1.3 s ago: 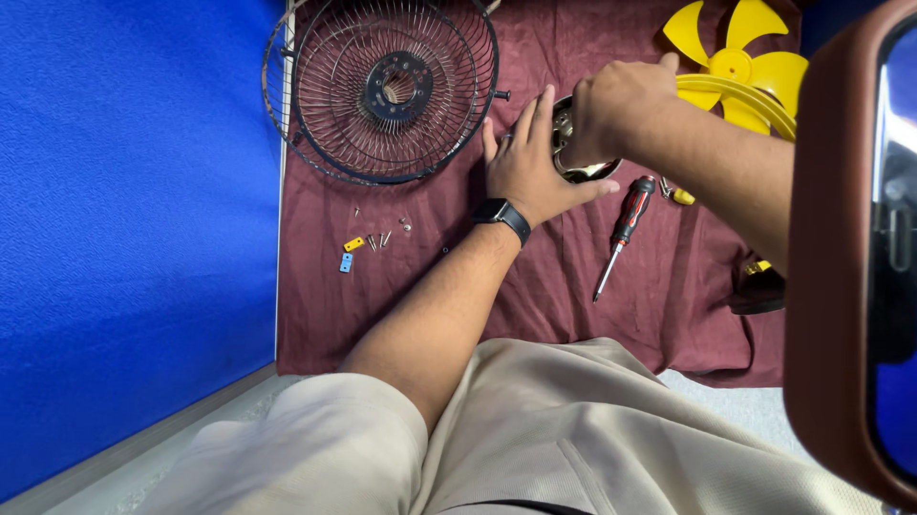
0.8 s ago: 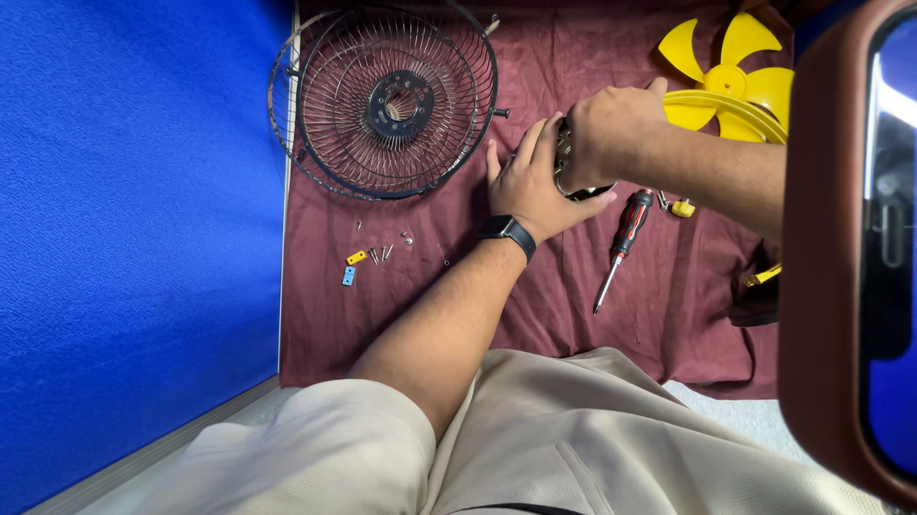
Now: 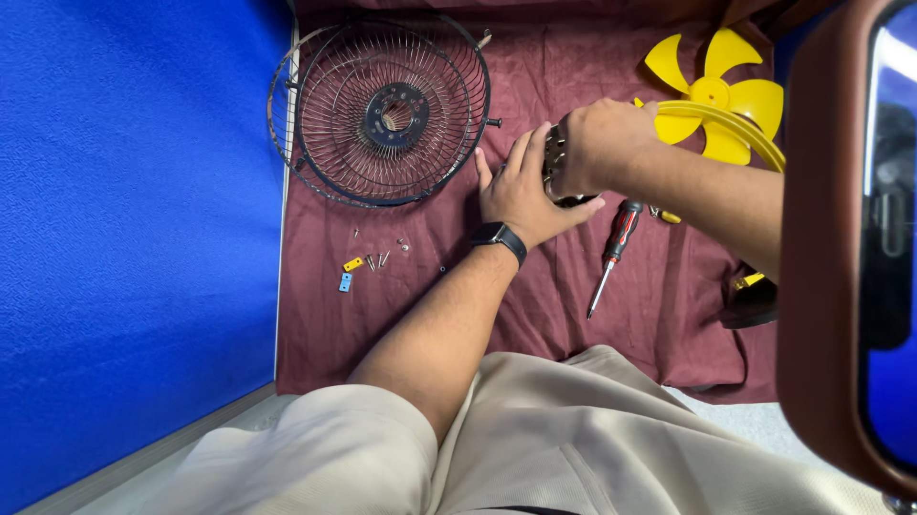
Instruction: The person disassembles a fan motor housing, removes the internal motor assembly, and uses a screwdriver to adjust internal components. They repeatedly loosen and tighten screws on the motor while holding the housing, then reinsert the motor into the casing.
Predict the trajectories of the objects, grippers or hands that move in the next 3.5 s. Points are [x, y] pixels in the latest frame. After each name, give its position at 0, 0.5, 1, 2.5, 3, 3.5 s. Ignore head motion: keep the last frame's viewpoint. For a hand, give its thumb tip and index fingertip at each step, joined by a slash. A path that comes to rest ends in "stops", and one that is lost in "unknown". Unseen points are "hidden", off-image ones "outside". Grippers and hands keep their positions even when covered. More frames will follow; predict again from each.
red and black screwdriver: [615, 249] [615, 249] [626, 246] [672, 128] [650, 128] [653, 131]
left hand: [597, 208]/[545, 120] [587, 212]/[569, 115] [575, 195]/[573, 128] [573, 215]/[570, 136] [571, 216]/[567, 135] [613, 171]/[620, 117]
right hand: [571, 190]/[590, 155] [671, 197]/[667, 183] [606, 267]/[646, 256] [669, 137]/[712, 78] [652, 114]/[675, 67] [696, 122]/[667, 93]

